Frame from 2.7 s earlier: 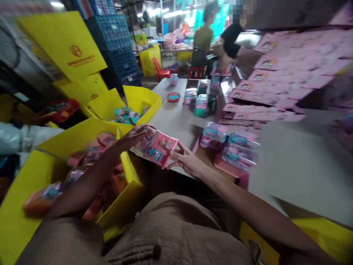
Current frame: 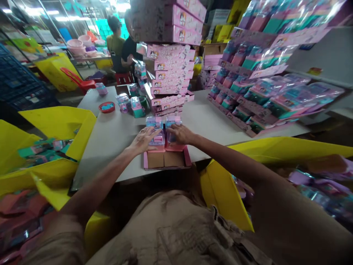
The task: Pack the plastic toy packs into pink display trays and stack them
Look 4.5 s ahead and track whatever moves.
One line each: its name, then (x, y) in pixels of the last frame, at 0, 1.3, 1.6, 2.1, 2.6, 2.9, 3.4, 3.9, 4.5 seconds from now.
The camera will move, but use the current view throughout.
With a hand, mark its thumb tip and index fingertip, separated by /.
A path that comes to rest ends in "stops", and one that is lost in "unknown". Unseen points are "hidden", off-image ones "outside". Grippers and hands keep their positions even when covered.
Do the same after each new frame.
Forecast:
teal toy pack with clear lid: (137, 107) (136, 107) (124, 108) (141, 144) (168, 160) (175, 152) (173, 154) (179, 159) (182, 151)
left hand: (155, 146)/(158, 131) (138, 101)/(132, 102) (111, 102)/(112, 106) (127, 146)/(125, 139) (162, 161)/(158, 155) (174, 152)/(166, 154) (176, 162)/(162, 146) (168, 152)/(173, 151) (179, 163)/(171, 149)
right hand: (170, 145)/(166, 130) (182, 131)/(174, 126) (173, 123)/(164, 117) (149, 158)/(154, 127) (180, 152)/(175, 147) (187, 147)/(183, 147) (180, 161)/(183, 152) (187, 158)/(176, 136) (194, 157)/(189, 156)

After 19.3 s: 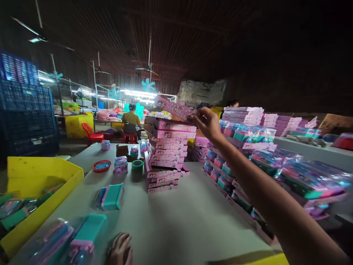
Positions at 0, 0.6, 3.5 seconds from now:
pink cardboard display tray: (176, 110) (188, 167) (150, 243)
right hand: (190, 115)/(195, 118) (234, 246)/(227, 261) (161, 210)/(157, 187)

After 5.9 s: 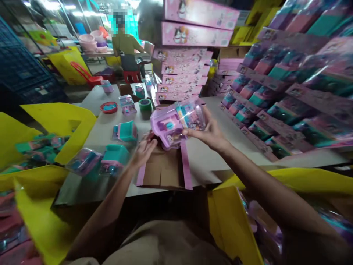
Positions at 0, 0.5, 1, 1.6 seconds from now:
purple toy pack with clear lid: (178, 124) (153, 136) (152, 136) (157, 136)
left hand: (159, 144)/(158, 136) (143, 148)/(145, 143) (143, 148)/(145, 144) (154, 139)/(159, 126)
right hand: (179, 131)/(184, 108) (159, 141)/(154, 127) (155, 142)/(148, 125) (173, 143)/(167, 126)

